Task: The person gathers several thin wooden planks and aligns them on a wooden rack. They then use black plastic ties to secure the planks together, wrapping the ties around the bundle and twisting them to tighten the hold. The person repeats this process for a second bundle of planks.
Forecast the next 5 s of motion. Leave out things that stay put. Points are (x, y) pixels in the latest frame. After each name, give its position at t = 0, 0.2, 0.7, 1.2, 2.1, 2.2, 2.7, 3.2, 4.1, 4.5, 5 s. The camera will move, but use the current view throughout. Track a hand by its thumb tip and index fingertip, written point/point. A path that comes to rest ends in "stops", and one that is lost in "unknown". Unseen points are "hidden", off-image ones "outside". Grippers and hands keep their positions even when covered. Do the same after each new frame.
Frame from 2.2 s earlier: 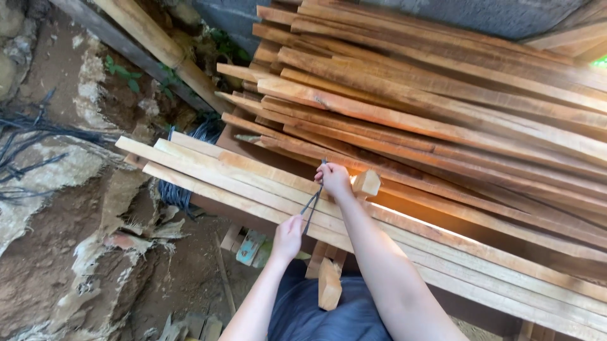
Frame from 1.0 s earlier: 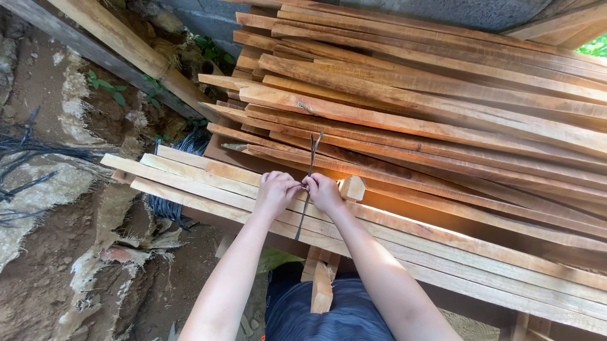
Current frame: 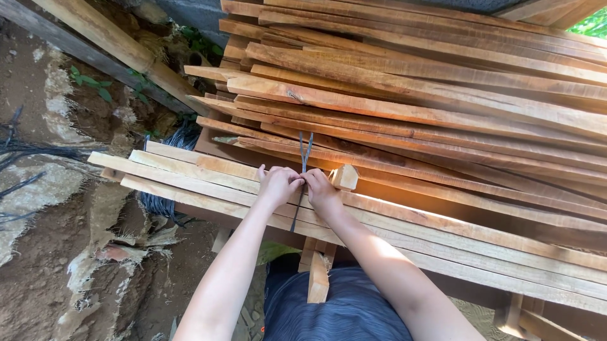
left hand: (300, 182)/(301, 180) (300, 183)/(300, 181) (303, 183)/(301, 182) (303, 181)/(301, 180) (307, 179)/(301, 184) (310, 181)/(305, 185) (302, 178)/(301, 181) (301, 163)/(299, 164) (304, 177)/(301, 176) (307, 178)/(306, 178) (307, 185)/(306, 185)
right hand: (307, 179)/(299, 176) (307, 181)/(303, 179) (306, 187)/(306, 188) (307, 184)/(303, 182) (300, 191)/(307, 189) (301, 188)/(308, 189) (305, 189)/(307, 188) (305, 195)/(313, 196) (304, 164)/(300, 169) (308, 158)/(301, 167) (305, 163)/(299, 166)

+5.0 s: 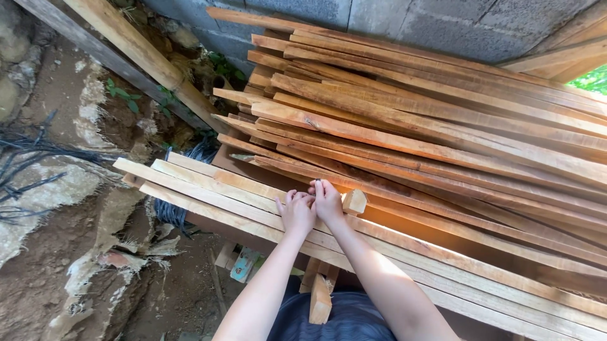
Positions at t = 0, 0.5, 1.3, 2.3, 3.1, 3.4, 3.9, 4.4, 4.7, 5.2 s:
black plastic tie: (314, 190) (315, 182) (309, 210) (307, 206) (309, 194) (308, 191) (318, 194) (310, 204) (295, 207) (302, 173)
left hand: (317, 203)/(316, 202) (314, 193)/(314, 194) (280, 216)/(247, 225) (290, 229)/(287, 245) (312, 207)/(311, 200) (316, 205)/(310, 200) (313, 204)/(312, 203) (309, 210)/(307, 212) (281, 235)/(283, 231) (266, 241)/(272, 239)
right hand: (317, 181)/(311, 184) (316, 175)/(309, 182) (294, 195)/(311, 199) (317, 201)/(310, 188) (311, 193)/(309, 195) (309, 190)/(309, 188) (328, 171)/(325, 168) (322, 206)/(311, 198) (316, 199)/(312, 196) (309, 184)/(314, 190)

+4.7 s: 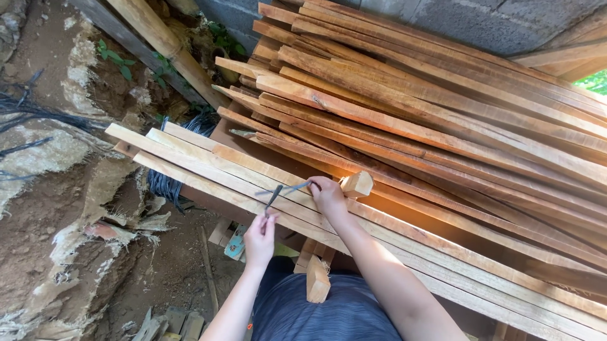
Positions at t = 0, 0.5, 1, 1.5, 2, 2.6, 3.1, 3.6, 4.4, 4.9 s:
black plastic tie: (289, 190) (298, 158) (290, 162) (292, 169) (300, 156) (306, 167) (300, 167) (278, 182) (278, 182) (286, 181)
left hand: (273, 217)/(275, 214) (255, 223)/(261, 222) (267, 220)/(270, 217) (265, 227)/(272, 223) (252, 241)/(257, 234) (240, 237)/(250, 237) (257, 225)/(260, 223) (275, 205)/(279, 205) (279, 192)/(286, 189) (291, 195)/(292, 192)
right hand: (310, 185)/(306, 181) (304, 170)/(308, 176) (276, 182)/(303, 178) (276, 177)/(297, 185) (304, 160)/(298, 164) (309, 171)/(303, 178) (300, 167)/(294, 176) (285, 181)/(280, 186) (289, 192)/(286, 187) (287, 180)/(285, 177)

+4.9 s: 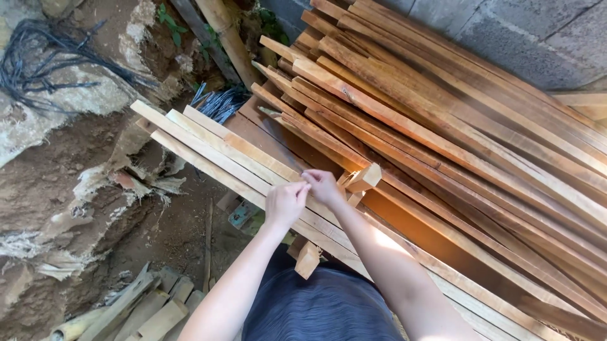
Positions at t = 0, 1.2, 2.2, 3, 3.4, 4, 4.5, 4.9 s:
black plastic tie: (303, 176) (303, 193) (306, 183) (307, 187) (317, 185) (310, 186) (322, 178) (314, 186)
left hand: (305, 189)/(307, 187) (322, 162)/(316, 167) (312, 176)/(312, 187) (318, 175)/(313, 181) (309, 190)/(303, 203) (306, 194)/(299, 208) (317, 177)/(312, 187) (312, 175)/(310, 181)
right hand: (303, 176)/(302, 173) (316, 176)/(313, 184) (317, 181)/(314, 170) (321, 175)/(317, 171) (326, 171)/(322, 179) (316, 180)/(314, 183) (321, 166)/(317, 174) (327, 168)/(320, 175)

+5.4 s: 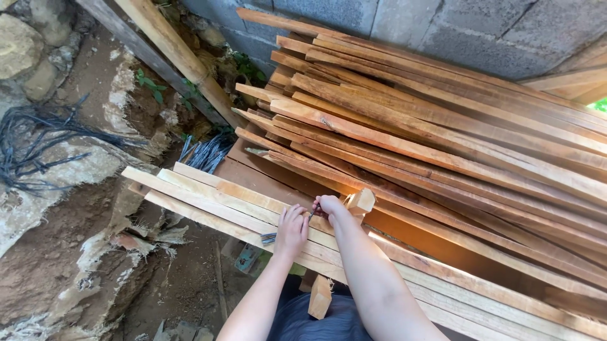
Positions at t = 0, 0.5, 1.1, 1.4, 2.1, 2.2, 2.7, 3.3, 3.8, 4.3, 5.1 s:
left hand: (308, 218)/(306, 223) (307, 213)/(302, 220) (304, 229)/(298, 245) (306, 230)/(301, 247) (315, 204)/(312, 212) (314, 204)/(314, 215) (313, 213)/(313, 221) (312, 218)/(316, 228) (313, 217)/(314, 225) (301, 245)/(304, 261) (282, 220)/(286, 240)

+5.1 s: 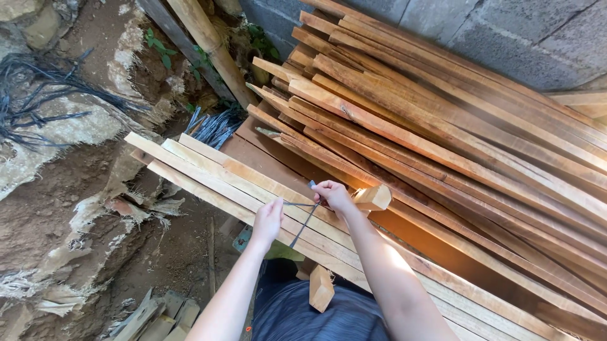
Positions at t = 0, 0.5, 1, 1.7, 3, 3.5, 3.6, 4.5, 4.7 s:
black plastic tie: (310, 208) (311, 190) (313, 196) (314, 193) (309, 202) (308, 201) (308, 199) (314, 193) (317, 191)
left hand: (281, 199)/(282, 220) (311, 171)/(313, 167) (305, 191)/(305, 194) (311, 195)/(310, 195) (313, 194)/(311, 193) (307, 185)/(307, 187) (306, 184)/(307, 185) (315, 196)/(313, 196) (314, 199)/(312, 198)
right hand: (312, 187)/(315, 189) (310, 189)/(308, 193) (312, 190)/(312, 192) (314, 189)/(313, 191) (317, 199)/(317, 197) (313, 212)/(320, 219) (312, 212)/(321, 219) (318, 185)/(313, 188) (318, 182)/(312, 184)

